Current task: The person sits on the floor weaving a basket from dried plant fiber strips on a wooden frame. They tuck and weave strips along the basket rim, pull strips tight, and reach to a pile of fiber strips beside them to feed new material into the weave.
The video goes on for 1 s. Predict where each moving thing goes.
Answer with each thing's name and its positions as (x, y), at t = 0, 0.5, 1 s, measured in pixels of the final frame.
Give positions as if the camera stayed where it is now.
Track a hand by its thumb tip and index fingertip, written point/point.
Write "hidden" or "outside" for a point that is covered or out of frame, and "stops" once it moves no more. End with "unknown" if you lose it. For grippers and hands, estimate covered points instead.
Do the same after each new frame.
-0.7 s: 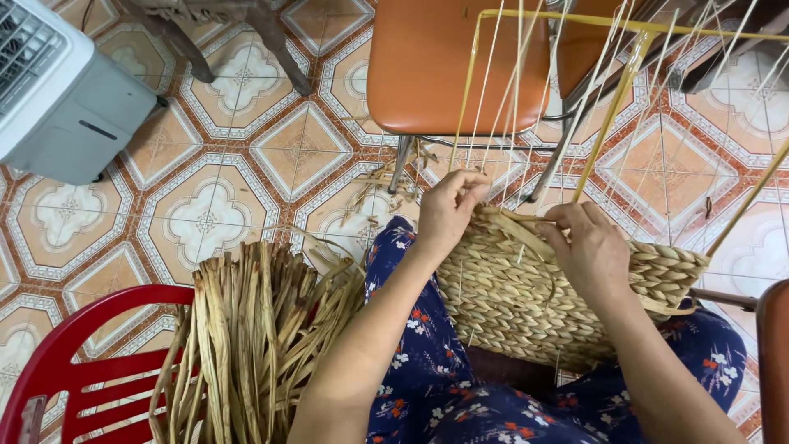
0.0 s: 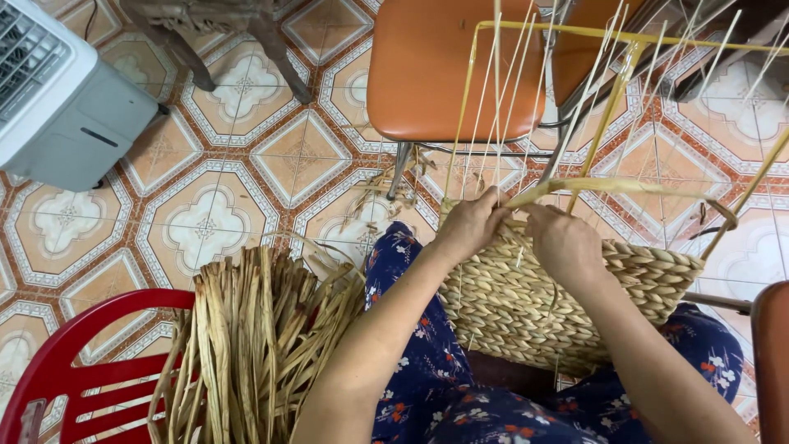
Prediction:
long flat dried fiber strip: (610, 185) (621, 219) (558, 235)
short thin dried fiber strip: (551, 300) (534, 263) (531, 263)
right hand: (533, 221)/(531, 212) (558, 210)/(544, 206) (560, 236)/(572, 230)

